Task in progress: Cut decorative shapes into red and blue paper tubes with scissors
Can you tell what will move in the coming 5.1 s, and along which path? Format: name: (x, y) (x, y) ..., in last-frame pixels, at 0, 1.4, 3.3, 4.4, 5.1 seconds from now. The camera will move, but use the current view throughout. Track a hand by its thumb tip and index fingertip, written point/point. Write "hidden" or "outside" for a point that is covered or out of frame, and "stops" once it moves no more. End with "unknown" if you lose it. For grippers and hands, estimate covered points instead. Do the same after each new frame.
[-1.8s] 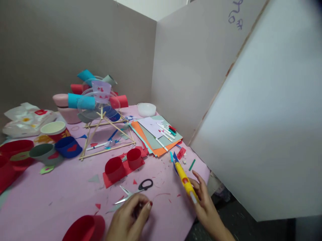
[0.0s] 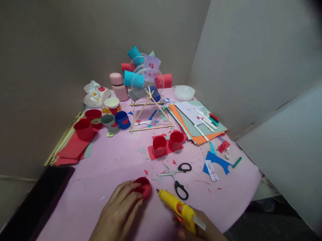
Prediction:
yellow hot glue gun: (181, 210) (169, 213) (171, 210) (172, 205) (172, 208)
left hand: (141, 206)/(146, 195) (140, 200)/(143, 193) stops
right hand: (178, 237)/(174, 224) (166, 239)/(159, 224) (167, 232)/(163, 227) (168, 224)/(167, 223) (168, 227)/(168, 226)

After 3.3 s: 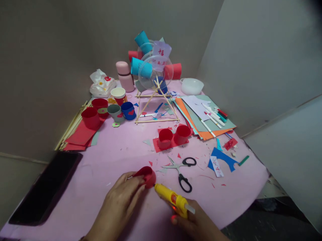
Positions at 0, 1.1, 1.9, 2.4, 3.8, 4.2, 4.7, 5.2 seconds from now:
yellow hot glue gun: (174, 200) (175, 195) (175, 198) (172, 203) (185, 188) (188, 186) (194, 188) (198, 188)
left hand: (144, 188)/(148, 182) (145, 187)/(148, 182) (145, 186)/(148, 181) (144, 187)/(148, 182) (147, 191)/(150, 184) (146, 192)/(152, 185) stops
right hand: (170, 220)/(166, 215) (171, 213)/(170, 211) (171, 215)/(171, 214) (168, 223)/(173, 221) (179, 201)/(178, 209) (183, 198)/(184, 209) (191, 201)/(186, 207) (198, 203)/(190, 209)

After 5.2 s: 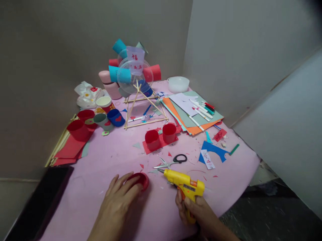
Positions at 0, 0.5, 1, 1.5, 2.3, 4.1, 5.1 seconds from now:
yellow hot glue gun: (187, 185) (187, 185) (187, 185) (187, 185) (187, 185) (213, 169) (210, 170)
wide red paper cup: (139, 182) (139, 182) (139, 182) (139, 182) (141, 182) (135, 182) (100, 162)
left hand: (132, 194)/(144, 187) (132, 194)/(144, 188) (132, 194)/(144, 188) (136, 193)/(144, 188) (148, 193)/(146, 170) (140, 188)/(121, 167) (87, 167)/(93, 165)
right hand: (184, 199)/(181, 207) (184, 199)/(181, 205) (185, 200)/(181, 205) (184, 199)/(181, 205) (185, 200)/(180, 204) (220, 176)/(217, 164) unknown

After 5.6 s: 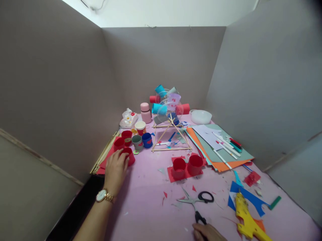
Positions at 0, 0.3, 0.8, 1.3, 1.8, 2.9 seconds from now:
black-handled scissors: (196, 204) (196, 204) (195, 200) (195, 205) (206, 210) (193, 205)
red paper tube with flat base: (179, 169) (179, 169) (179, 169) (178, 165) (179, 169) (171, 176)
left hand: (130, 158)/(129, 152) (147, 172)/(148, 164) (169, 171)/(169, 162) (171, 168)/(169, 162) (172, 167)/(171, 162) (166, 174)/(162, 176)

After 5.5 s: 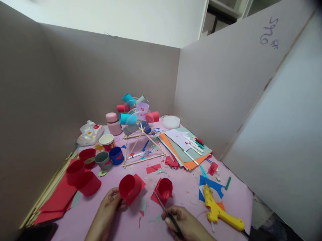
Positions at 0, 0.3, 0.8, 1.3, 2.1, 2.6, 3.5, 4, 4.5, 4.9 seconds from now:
black-handled scissors: (167, 214) (161, 221) (163, 225) (170, 230) (184, 212) (178, 203) (167, 187) (170, 180) (167, 184) (167, 185)
red paper tube with flat base: (130, 189) (130, 182) (128, 186) (128, 186) (128, 186) (128, 186) (150, 191) (155, 186) (154, 192) (151, 193)
red paper tube with flat base: (164, 190) (164, 190) (164, 190) (164, 190) (163, 175) (161, 170) stops
left hand: (126, 190)/(123, 192) (120, 191)/(116, 188) (142, 212)/(142, 222) (139, 218)/(137, 233) (166, 203)/(169, 192) (113, 186)/(108, 182) (139, 181)/(140, 180) (147, 194)/(147, 196) (149, 201)/(150, 202) (150, 199)/(152, 197)
right hand: (161, 221)/(163, 218) outside/(157, 227) outside/(162, 220) (180, 240)/(169, 221) (176, 222)/(178, 208) unknown

